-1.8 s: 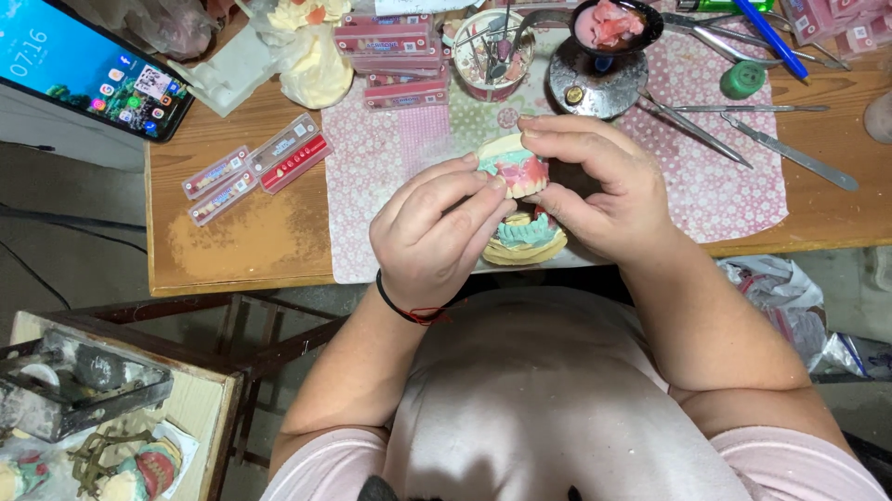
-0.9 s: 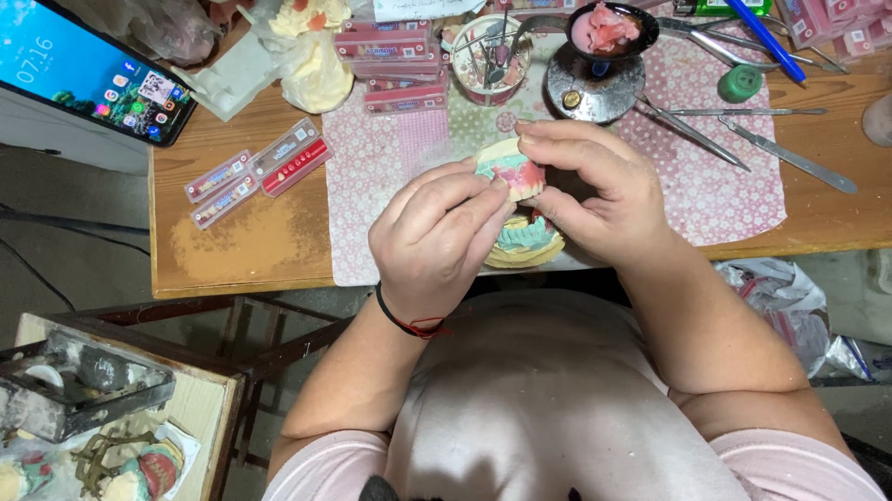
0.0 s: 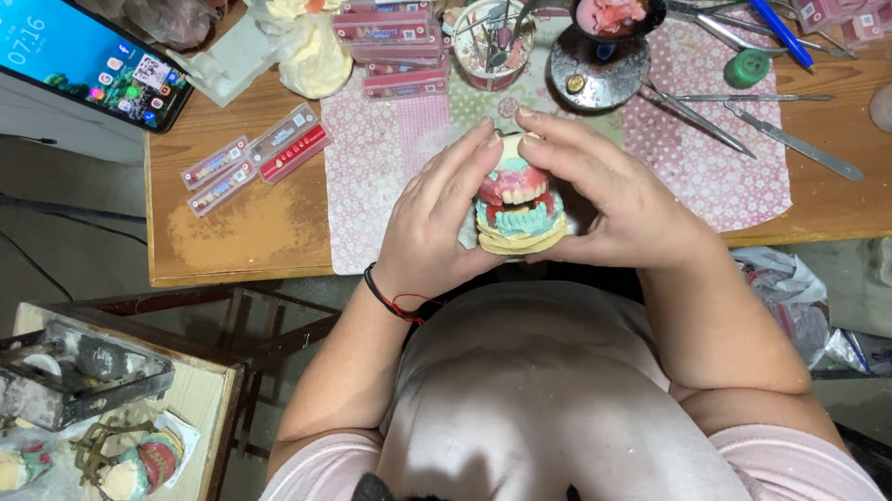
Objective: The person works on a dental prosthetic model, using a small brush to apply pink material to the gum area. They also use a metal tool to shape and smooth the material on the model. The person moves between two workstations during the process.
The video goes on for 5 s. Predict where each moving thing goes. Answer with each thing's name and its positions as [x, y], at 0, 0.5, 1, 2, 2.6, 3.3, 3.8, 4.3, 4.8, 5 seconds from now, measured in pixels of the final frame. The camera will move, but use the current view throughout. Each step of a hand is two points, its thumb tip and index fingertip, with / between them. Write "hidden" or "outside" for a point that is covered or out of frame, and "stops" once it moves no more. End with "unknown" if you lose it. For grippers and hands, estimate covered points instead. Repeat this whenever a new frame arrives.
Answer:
left hand: [519, 226]/[496, 146] [517, 228]/[501, 160] [495, 200]/[511, 146] [504, 200]/[506, 149] [496, 200]/[503, 139] [508, 204]/[502, 149] [452, 214]/[450, 150] [485, 201]/[480, 143] [438, 178]/[454, 112] [455, 200]/[508, 104]
right hand: [525, 252]/[523, 146] [526, 252]/[522, 162] [527, 239]/[522, 162] [523, 235]/[523, 162] [524, 236]/[522, 162] [527, 233]/[526, 161] [523, 235]/[525, 161] [518, 236]/[523, 158] [526, 235]/[520, 159] [540, 227]/[521, 154]

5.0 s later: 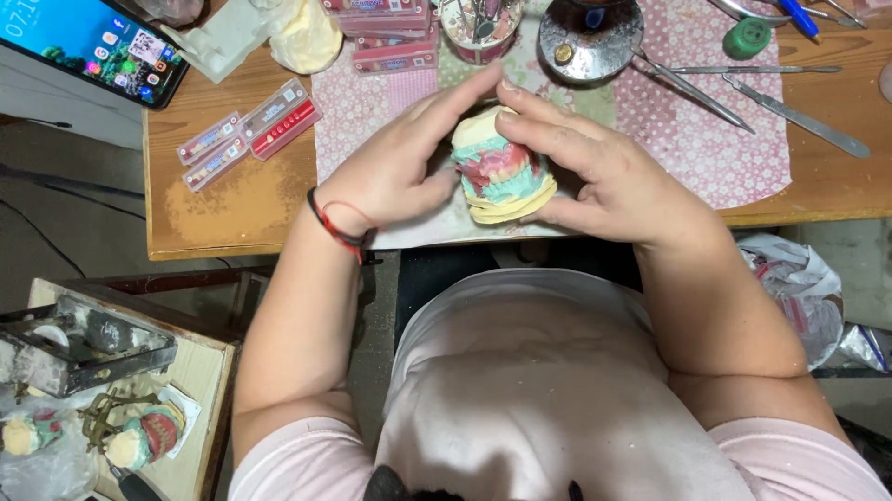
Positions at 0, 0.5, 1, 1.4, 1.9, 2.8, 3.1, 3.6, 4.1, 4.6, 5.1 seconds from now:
dental model on hinged articulator: [500, 166] [511, 166] [519, 132] [547, 130] [548, 146] stops
metal wax spatula: [700, 95] [691, 85] [715, 73] [704, 28] [716, 28] [743, 1] [694, 67] [673, 99] outside outside [681, 93]
left hand: [442, 174]/[492, 72] [499, 163]/[520, 90] [504, 130]/[513, 61] [526, 117]/[528, 51] [528, 128]/[535, 66] [527, 135]/[533, 66] [528, 137]/[533, 63] [529, 132]/[532, 67] [528, 132]/[533, 64] stops
right hand: [526, 200]/[504, 123] [691, 107]/[712, 101] [693, 109]/[722, 56] [703, 15]/[684, 16] [721, 27]/[704, 16] [777, 2]/outside [732, 53]/[710, 56] [686, 107]/[680, 100] outside outside [697, 93]/[684, 89]

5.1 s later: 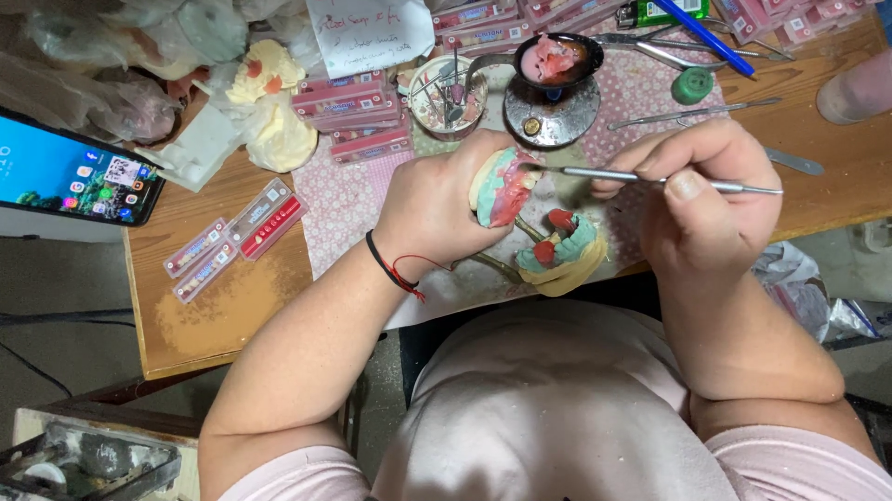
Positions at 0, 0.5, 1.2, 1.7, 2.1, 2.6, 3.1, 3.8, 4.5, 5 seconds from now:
metal wax spatula: [655, 180] [664, 186] [680, 75] [650, 185] [644, 183] [620, 217] [713, 80] [706, 107] [646, 189] [617, 216]
right hand: [669, 178]/[655, 170] [679, 177]/[671, 172] [707, 57]/[684, 60] [672, 180]/[650, 176] [664, 184]/[640, 176] [646, 216]/[608, 208] [736, 70]/[707, 76] [731, 93]/[699, 98] [668, 190]/[644, 185] [637, 228]/[608, 216]

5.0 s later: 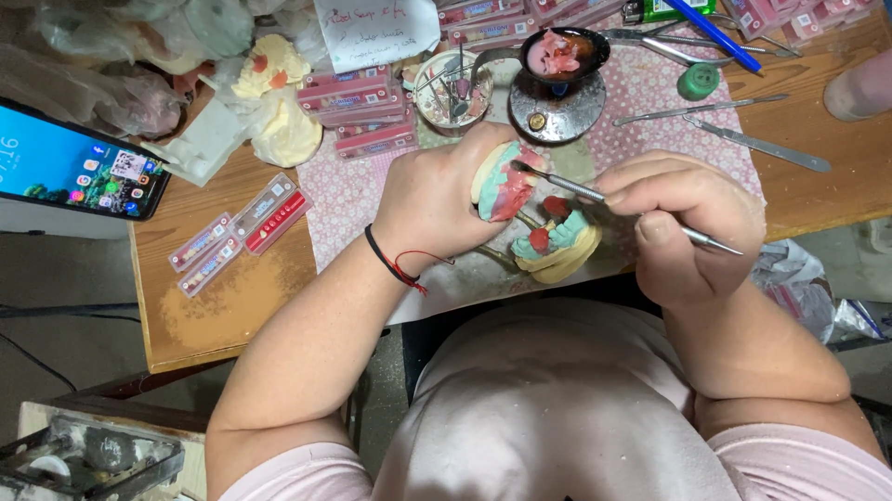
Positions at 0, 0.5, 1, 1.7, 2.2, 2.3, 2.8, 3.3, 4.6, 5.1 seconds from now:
metal wax spatula: [626, 207] [636, 201] [641, 217] [643, 212] [643, 174] [646, 177] [632, 187] [697, 83] [660, 67] [713, 160]
round metal alcohol burner: [556, 106] [556, 106] [556, 106] [556, 106] [556, 106] [556, 106] [556, 106] [556, 106] [567, 103] [579, 127]
right hand: [647, 219]/[616, 208] [667, 214]/[626, 201] [668, 225]/[631, 212] [667, 219]/[636, 207] [678, 172]/[643, 167] [681, 174]/[647, 169] [664, 191]/[627, 182] [713, 82]/[699, 71] [675, 45]/[660, 63] [746, 132]/[725, 153]

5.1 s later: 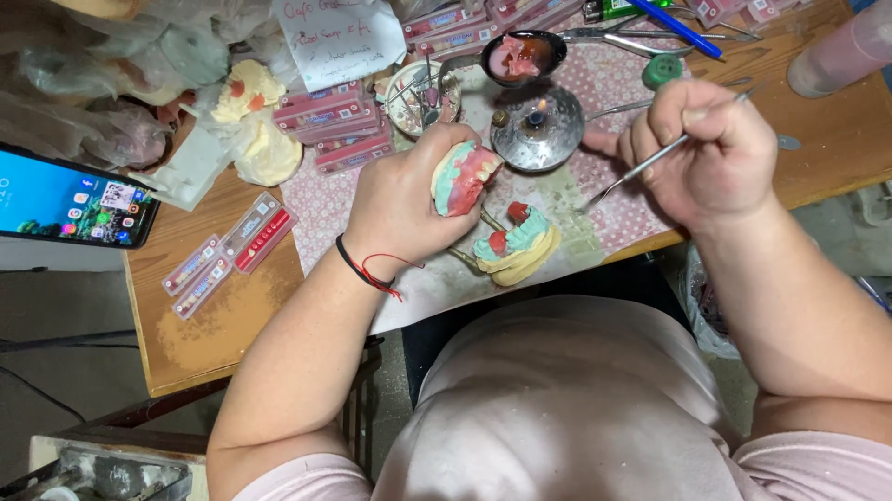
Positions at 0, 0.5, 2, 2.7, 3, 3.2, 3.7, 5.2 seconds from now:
metal wax spatula: [663, 152] [620, 135] [563, 225] [547, 232] [527, 235] [542, 248] [489, 198] hidden
left hand: [472, 203]/[471, 141] [482, 197]/[471, 139] [475, 198]/[464, 139] [476, 194]/[468, 143] [468, 202]/[465, 140] [472, 199]/[466, 139] [476, 200]/[465, 129] [452, 199]/[477, 140]
right hand: [690, 123]/[674, 144] [623, 123]/[600, 124] [535, 213]/[564, 224] [511, 218]/[514, 227] [502, 234]/[518, 235] [509, 238]/[530, 241] [482, 204]/[477, 197] unknown

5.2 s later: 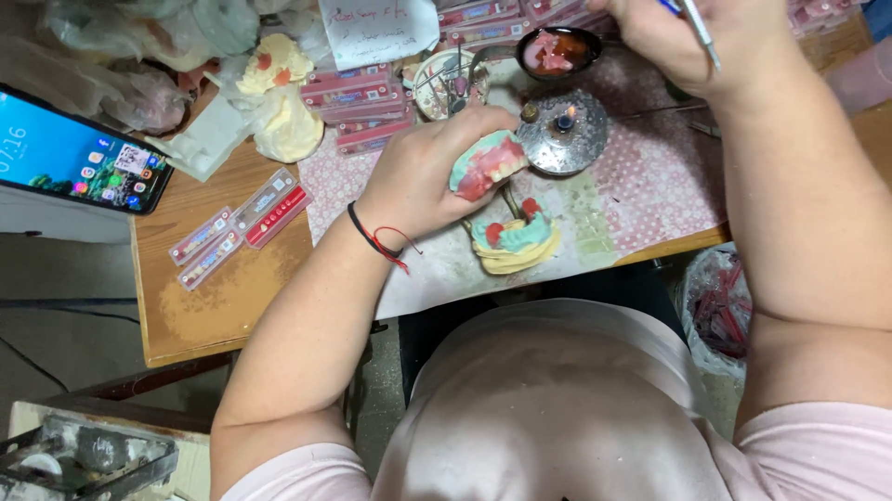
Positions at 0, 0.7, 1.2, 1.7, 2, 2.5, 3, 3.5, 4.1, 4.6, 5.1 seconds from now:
dental model on hinged articulator: [502, 202] [489, 206] [471, 208] [467, 199] [460, 195] stops
metal wax spatula: hidden [668, 27] [703, 125] [652, 143] [651, 134] stops
clear denture tooth case with red card: [269, 207] [269, 207] [269, 207] [269, 207] [269, 207] [269, 207] [270, 243] [284, 230] [283, 269] [456, 355] hidden
left hand: [475, 187]/[509, 129] [477, 187]/[502, 143] [458, 186]/[477, 143] [442, 192]/[454, 118] [340, 207]/[333, 173] [263, 270]/[254, 250] [227, 280]/[229, 263] [246, 266]/[246, 268] [224, 296]/[223, 289] [273, 377]/[284, 365] [434, 359]/[445, 351]

